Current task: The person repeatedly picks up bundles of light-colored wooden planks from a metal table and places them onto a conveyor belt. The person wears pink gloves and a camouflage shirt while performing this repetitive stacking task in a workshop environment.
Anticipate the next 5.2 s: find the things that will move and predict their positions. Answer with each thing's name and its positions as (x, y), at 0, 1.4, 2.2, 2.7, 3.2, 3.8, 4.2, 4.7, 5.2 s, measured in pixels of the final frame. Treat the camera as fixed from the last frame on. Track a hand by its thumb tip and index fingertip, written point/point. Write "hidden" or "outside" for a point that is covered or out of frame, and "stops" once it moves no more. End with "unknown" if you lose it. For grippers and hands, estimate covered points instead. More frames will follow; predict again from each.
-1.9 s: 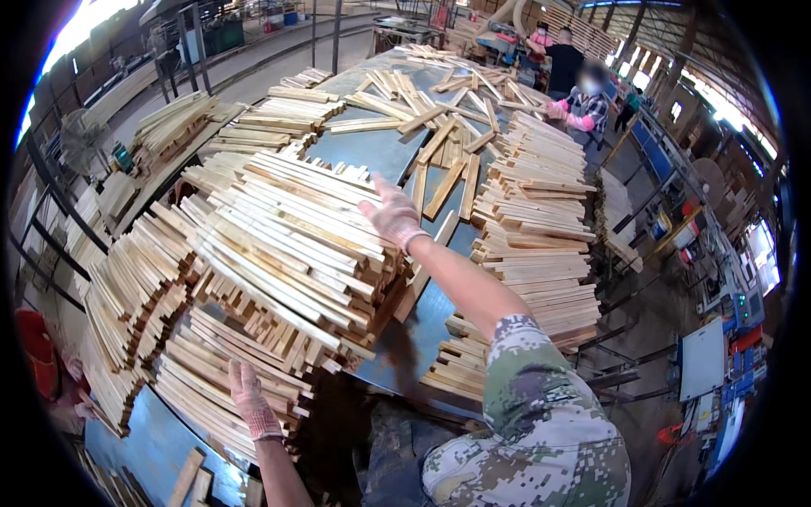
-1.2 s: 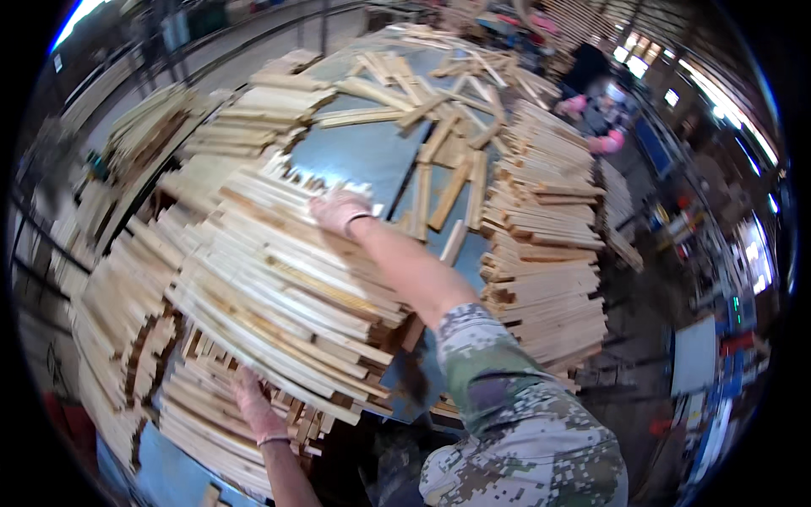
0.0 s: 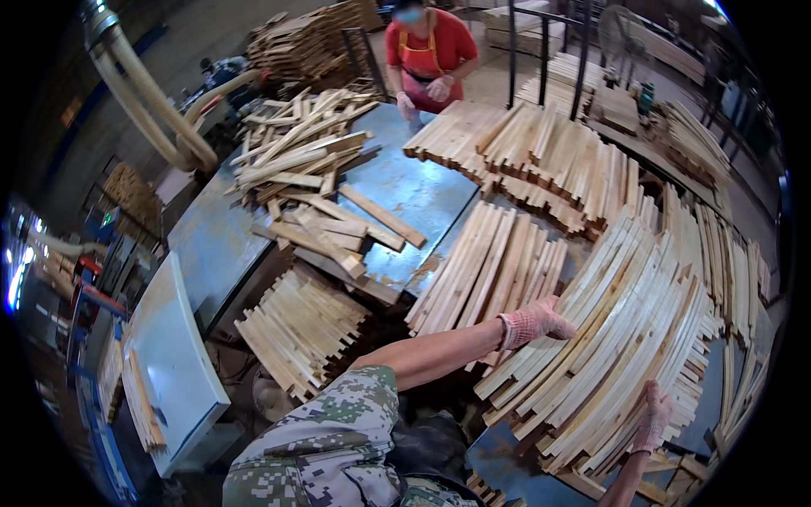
bundle of light wooden planks: (606, 349) (164, 418) (162, 364) (141, 378) (137, 382) (145, 377) (140, 378) (142, 378) (147, 378)
smaller bundle of wooden planks: hidden (116, 397) (116, 397) (134, 399) hidden hidden hidden hidden hidden
left hand: (576, 333)/(572, 312) (148, 441)/(156, 435) (126, 374)/(131, 378) (123, 405)/(128, 406) (122, 407)/(122, 400) (133, 410)/(133, 403) (127, 406)/(128, 399) (127, 407)/(131, 403) (139, 413)/(134, 401)
right hand: (658, 379)/(652, 396) (177, 382)/(193, 371) (155, 335)/(174, 331) (149, 339)/(169, 340) (146, 339)/(156, 325) stops

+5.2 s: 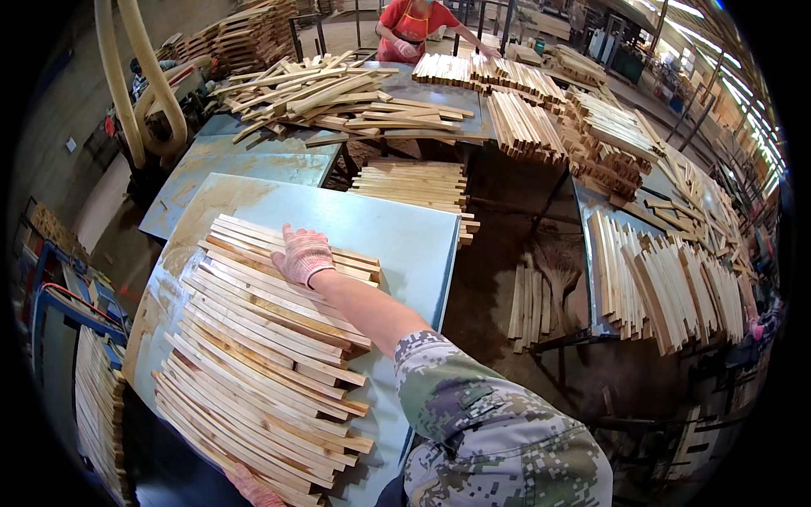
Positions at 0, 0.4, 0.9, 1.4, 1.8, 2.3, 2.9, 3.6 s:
bundle of light wooden planks: (269, 352) (267, 351) (272, 361) (279, 345) (273, 351) (251, 444) outside (216, 505)
left hand: (248, 468)/(229, 453) (248, 472)/(232, 461) (253, 465)/(244, 458) (257, 449)/(239, 447) (248, 454)/(223, 459) outside unknown
right hand: (277, 255)/(292, 225) (277, 255)/(291, 225) (283, 257)/(294, 242) (285, 232)/(296, 233) (283, 223)/(303, 232) (245, 354)/(267, 350) outside/(222, 495) outside/(221, 497)

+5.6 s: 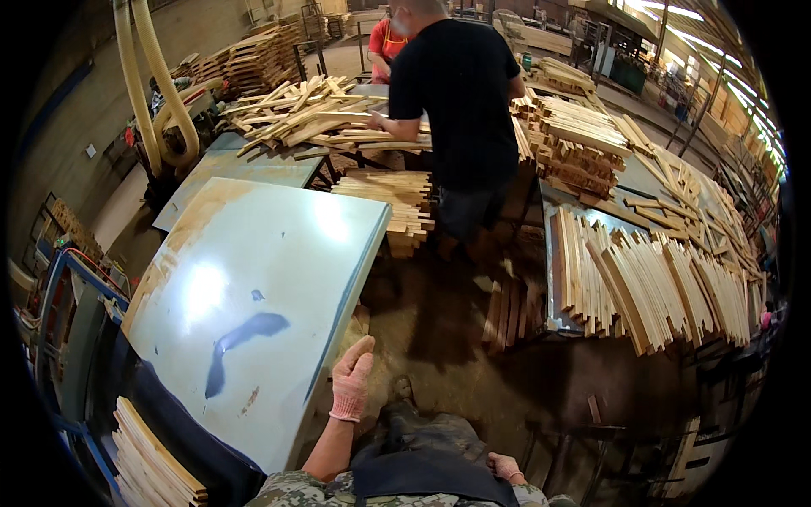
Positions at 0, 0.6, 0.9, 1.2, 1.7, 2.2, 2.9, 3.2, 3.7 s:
left hand: (367, 355)/(366, 339) (345, 305)/(347, 294) (356, 295)/(357, 284) (363, 276)/(363, 268) (367, 258)/(366, 252) (366, 258)/(364, 251) (369, 258)/(367, 252) (370, 259)/(367, 253) (375, 247)/(372, 241)
right hand: (489, 455)/(493, 459) (479, 402)/(478, 410) (480, 411)/(480, 417) (491, 403)/(493, 408) (498, 396)/(500, 403) (507, 377)/(507, 382) (498, 393)/(496, 395) (505, 391)/(504, 394) (509, 373)/(510, 378)

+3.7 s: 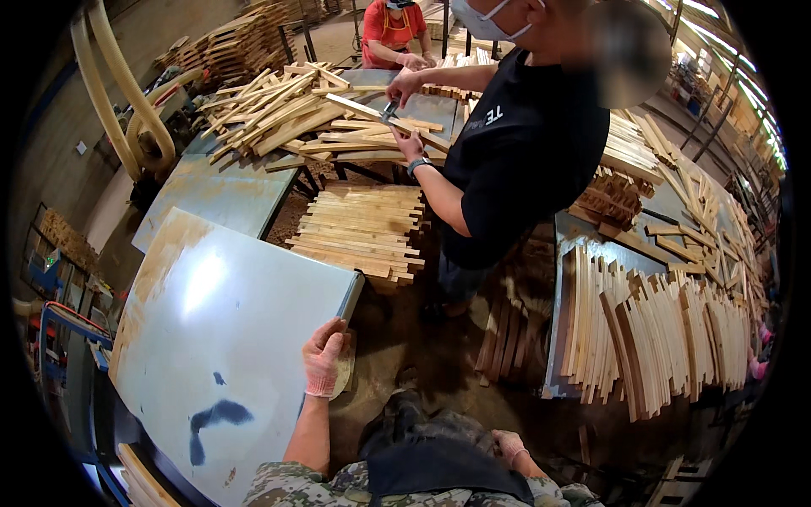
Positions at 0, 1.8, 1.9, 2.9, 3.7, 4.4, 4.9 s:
left hand: (339, 334)/(337, 319) (342, 241)/(338, 231) stops
right hand: (493, 432)/(493, 438) (477, 409)/(473, 406) (476, 409)/(473, 407) (475, 419)/(475, 421) (475, 424)/(473, 426) stops

